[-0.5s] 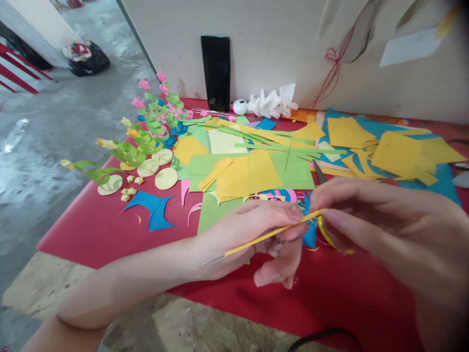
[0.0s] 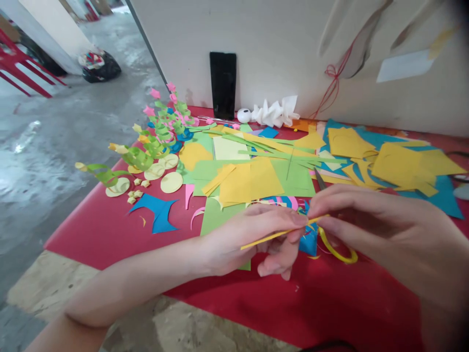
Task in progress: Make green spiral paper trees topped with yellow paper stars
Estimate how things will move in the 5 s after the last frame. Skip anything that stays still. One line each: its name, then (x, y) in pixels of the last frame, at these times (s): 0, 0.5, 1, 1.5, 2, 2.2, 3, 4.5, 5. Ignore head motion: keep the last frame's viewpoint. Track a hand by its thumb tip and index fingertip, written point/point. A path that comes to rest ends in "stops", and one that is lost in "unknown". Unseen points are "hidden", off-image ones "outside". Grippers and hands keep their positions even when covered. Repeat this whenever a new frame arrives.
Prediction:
thin rolled yellow paper stick: (283, 233) (350, 198) (372, 186) outside (359, 179) (330, 189) (283, 195) (300, 218) (296, 220)
left hand: (304, 217)/(289, 247) (307, 210)/(292, 236) (300, 204)/(285, 230) (274, 175)/(270, 190) (301, 214)/(299, 201) (297, 199)/(296, 195) (272, 180)/(273, 177) (296, 216)/(300, 215) (291, 216)/(296, 217)
right hand: (319, 216)/(317, 218) (372, 181)/(367, 181) (403, 168)/(394, 166) outside (397, 172)/(391, 166) (358, 184)/(353, 184) (290, 219)/(284, 218) (293, 224)/(288, 232) (290, 227)/(289, 235)

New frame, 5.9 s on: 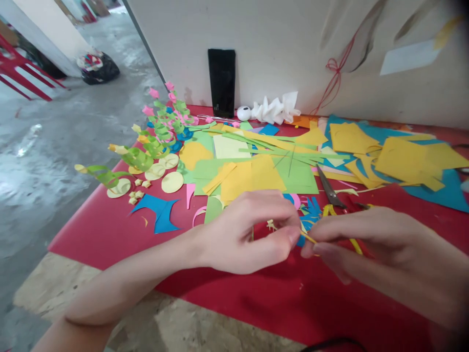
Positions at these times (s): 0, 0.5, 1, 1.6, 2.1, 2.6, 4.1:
thin rolled yellow paper stick: (306, 236) (305, 243) (303, 243) (300, 244) (303, 245) (307, 240) (338, 306)
left hand: (293, 231)/(289, 257) (288, 242)/(283, 265) (285, 244)/(277, 260) (290, 241)/(282, 267) (293, 237)/(285, 268) (300, 237)/(277, 256) (360, 318)/(358, 327)

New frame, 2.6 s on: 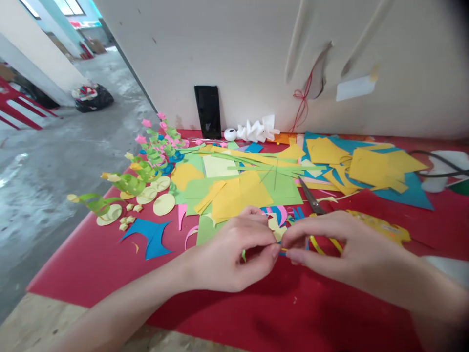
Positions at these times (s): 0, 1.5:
thin rolled yellow paper stick: (284, 250) (304, 307)
left hand: (279, 248)/(259, 269) (320, 315)/(323, 325)
right hand: (285, 248)/(281, 256) (309, 283)/(308, 291)

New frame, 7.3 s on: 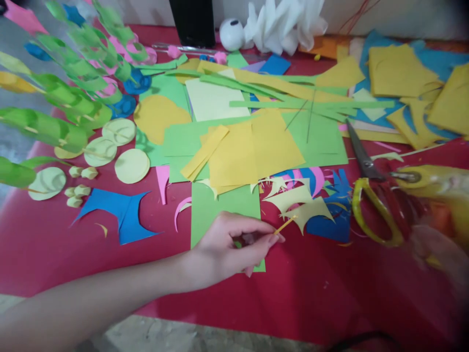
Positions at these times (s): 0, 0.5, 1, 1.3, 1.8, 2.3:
thin rolled yellow paper stick: (278, 231) (279, 232) (278, 238) (277, 242) (280, 241) (276, 235)
pale yellow paper star: (89, 173) (89, 173) (89, 173) (89, 173) (82, 174) (230, 203)
left hand: (277, 240)/(282, 251) (279, 241)/(281, 253) (276, 246)/(259, 263) (277, 250)/(262, 262) (275, 252)/(274, 258) (278, 248)/(274, 258)

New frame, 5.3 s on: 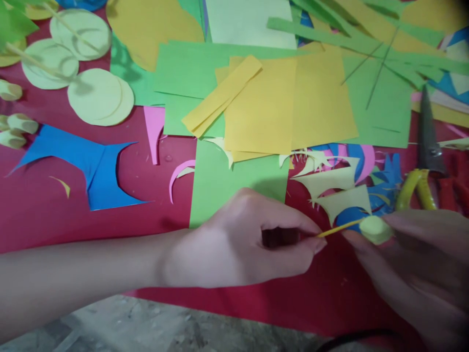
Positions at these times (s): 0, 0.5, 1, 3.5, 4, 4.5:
thin rolled yellow paper stick: (326, 233) (324, 233) (322, 230) (322, 244) (325, 250) (327, 252)
pale yellow paper star: hidden hidden (372, 222) (389, 247) (387, 252) (388, 253)
left hand: (322, 247)/(319, 259) (318, 245)/(322, 258) (320, 241)/(317, 257) (324, 252)/(329, 257) (327, 259)/(331, 262) (327, 261)/(333, 266)

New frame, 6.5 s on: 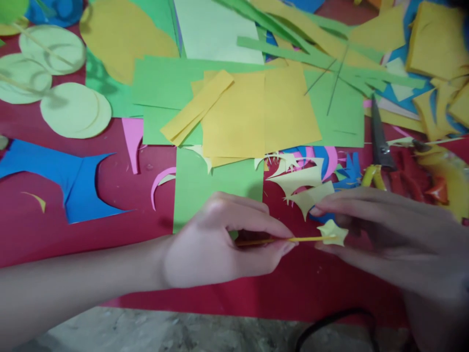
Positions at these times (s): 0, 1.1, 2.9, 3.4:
thin rolled yellow paper stick: (289, 240) (208, 96) (214, 116) (214, 116)
pale yellow paper star: (332, 234) (254, 89) (252, 115) (252, 115)
left hand: (288, 243)/(296, 248) (225, 103)/(228, 114) (203, 76)/(202, 56) unknown
right hand: (329, 240)/(322, 213) (300, 208)/(293, 185) (287, 58)/(286, 41) (265, 49)/(267, 40)

